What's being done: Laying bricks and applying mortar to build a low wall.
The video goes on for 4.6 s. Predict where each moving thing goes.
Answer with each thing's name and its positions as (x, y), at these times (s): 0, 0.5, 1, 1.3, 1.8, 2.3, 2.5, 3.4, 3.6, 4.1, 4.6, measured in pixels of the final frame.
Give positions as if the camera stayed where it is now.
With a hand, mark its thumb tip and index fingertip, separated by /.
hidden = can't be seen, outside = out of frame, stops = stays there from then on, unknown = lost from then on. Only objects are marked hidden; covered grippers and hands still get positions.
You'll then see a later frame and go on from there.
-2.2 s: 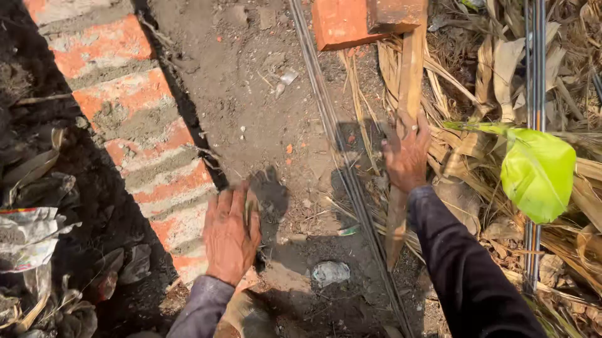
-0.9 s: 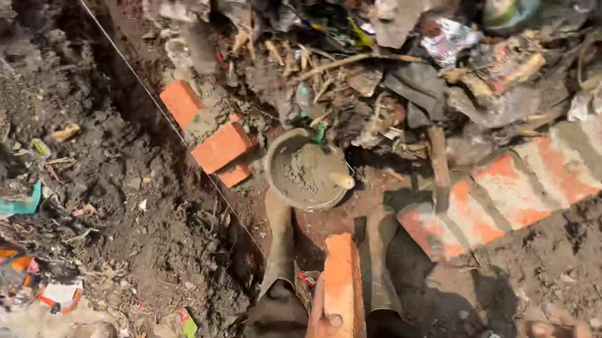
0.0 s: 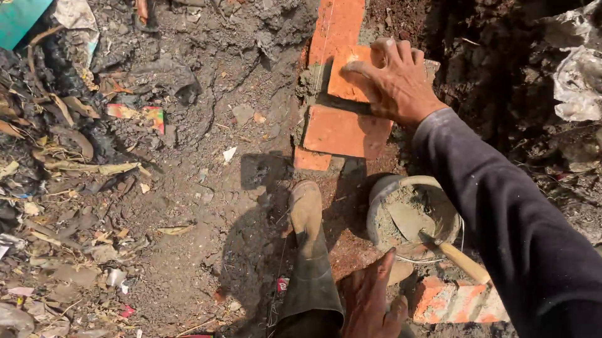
orange brick: (376, 77) (351, 74) (351, 88) (350, 71) (350, 71) (360, 70) (362, 73) (357, 79) (350, 84) (358, 75) (363, 74)
left hand: (397, 297)/(386, 250) (412, 289)/(400, 244) (420, 280)/(405, 243) (419, 284)/(403, 244) (410, 275)/(398, 234) (409, 278)/(392, 235) (397, 268)/(384, 231) (413, 280)/(396, 243) (409, 281)/(391, 242) (341, 157)/(333, 112) (344, 143)/(327, 101)
right hand: (372, 106)/(349, 69) (356, 98)/(328, 67) (335, 64)/(340, 34) (363, 52)/(373, 24) (344, 52)/(359, 17) (338, 46)/(354, 15) (330, 46)/(347, 9) (341, 62)/(348, 32) (353, 68)/(363, 42) (364, 73)/(382, 52) (365, 75)/(388, 54)

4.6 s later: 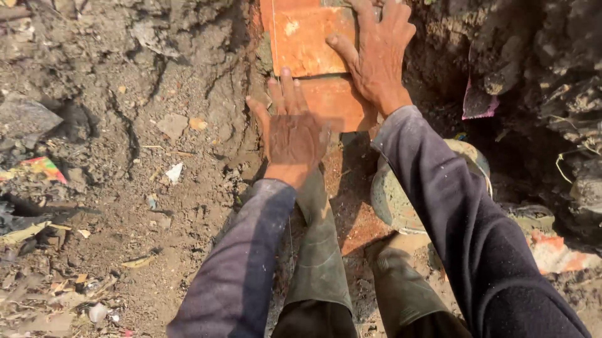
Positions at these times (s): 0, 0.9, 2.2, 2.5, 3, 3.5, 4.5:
orange brick: (325, 41) (328, 81) stops
mortar bucket: (423, 188) (423, 188) (444, 195) (456, 220) (451, 219) (437, 195) (437, 195)
wooden-handled trowel: (429, 193) (429, 193) (420, 204) (448, 221) (406, 243) (411, 238) (322, 170)
left hand: (324, 130)/(291, 86) (312, 175)/(303, 122) (410, 221)/(402, 202) (419, 256)/(427, 241) (413, 231)/(415, 217) (368, 255)/(364, 235) outside
right hand: (327, 43)/(350, 5) (378, 157)/(377, 158) (452, 249)/(445, 232) (465, 263)/(463, 248) (425, 282)/(432, 254) (423, 282)/(426, 271) (337, 199)/(334, 192)

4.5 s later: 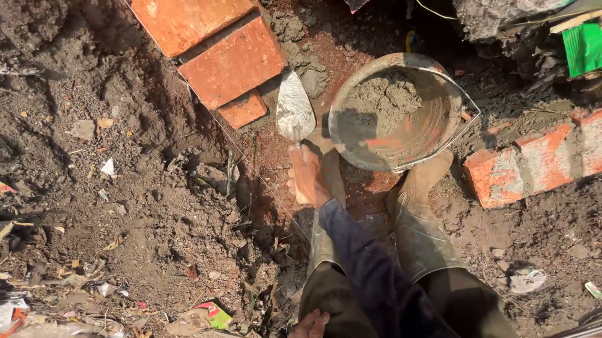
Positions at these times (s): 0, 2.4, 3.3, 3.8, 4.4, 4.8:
right hand: (298, 153)/(300, 147) outside outside outside outside outside

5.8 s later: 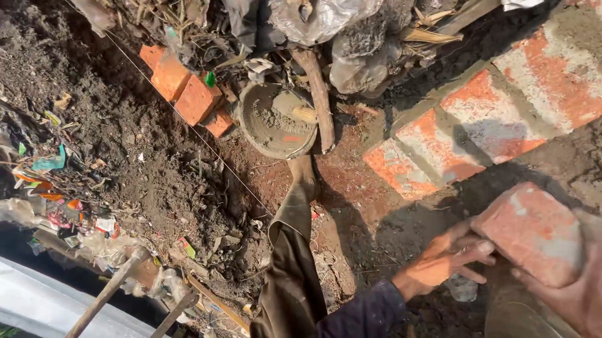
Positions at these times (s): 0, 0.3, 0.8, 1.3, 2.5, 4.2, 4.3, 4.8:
mortar-stained broken brick: (531, 233) (409, 242) (197, 172) (214, 122) (238, 111) hidden (287, 176) (438, 219)
left hand: (486, 248)/(489, 225) (394, 259)/(402, 248) (203, 190)/(215, 176) (229, 137)/(236, 132) (238, 122)/(247, 125) unknown
right hand: (514, 270)/(570, 218) (426, 287)/(437, 216) (219, 195)/(195, 159) (213, 135)/(193, 111) (236, 106)/(239, 90) outside outside outside

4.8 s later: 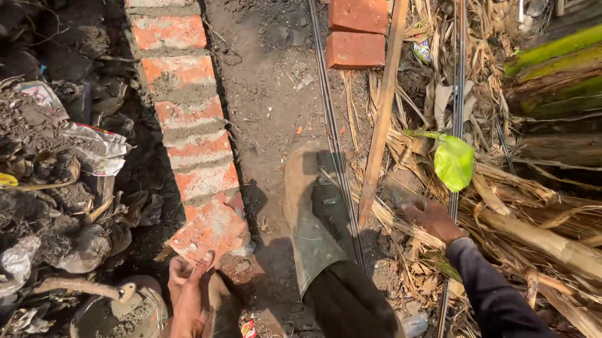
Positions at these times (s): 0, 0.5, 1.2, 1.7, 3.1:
mortar-stained broken brick: (209, 235) (305, 51) (338, 10) (337, 17) hidden
plain red brick: (357, 50) (355, 58) (362, 39) hidden outside
left hand: (209, 258)/(196, 254) (306, 68)/(292, 66) (334, 18)/(326, 22) (334, 34)/(328, 41) (264, 243)/(254, 248)
right hand: (405, 209)/(406, 203) (373, 48)/(381, 64) (377, 39)/(383, 42) (379, 31)/(399, 20) outside

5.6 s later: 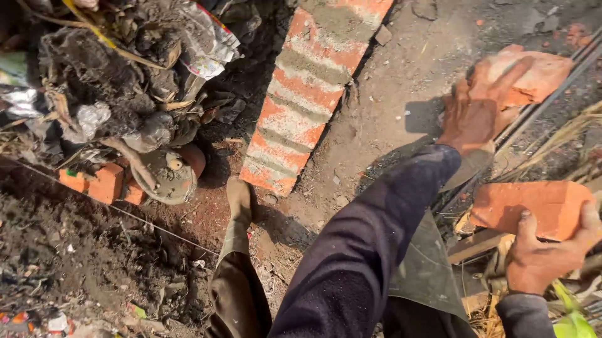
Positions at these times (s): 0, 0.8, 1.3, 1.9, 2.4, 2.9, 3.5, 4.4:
wooden-handled trowel: (173, 161) (173, 161) (173, 161) (173, 161) (173, 161) (173, 161) (173, 161) (184, 176)
mortar-stained broken brick: (527, 77) (538, 85) (245, 232) (118, 215) (142, 180) (138, 177) (139, 178) (133, 182)
plain red brick: (531, 209) (532, 204) (312, 246) (129, 280) (120, 250) (160, 232) (177, 225) (176, 216)
left hand: (518, 111)/(525, 61) (486, 115)/(549, 83) (253, 219)/(263, 206) (131, 208)/(132, 213) (150, 176)/(154, 182) (147, 174)/(159, 179) (148, 175)/(160, 177) (164, 197)/(161, 190)

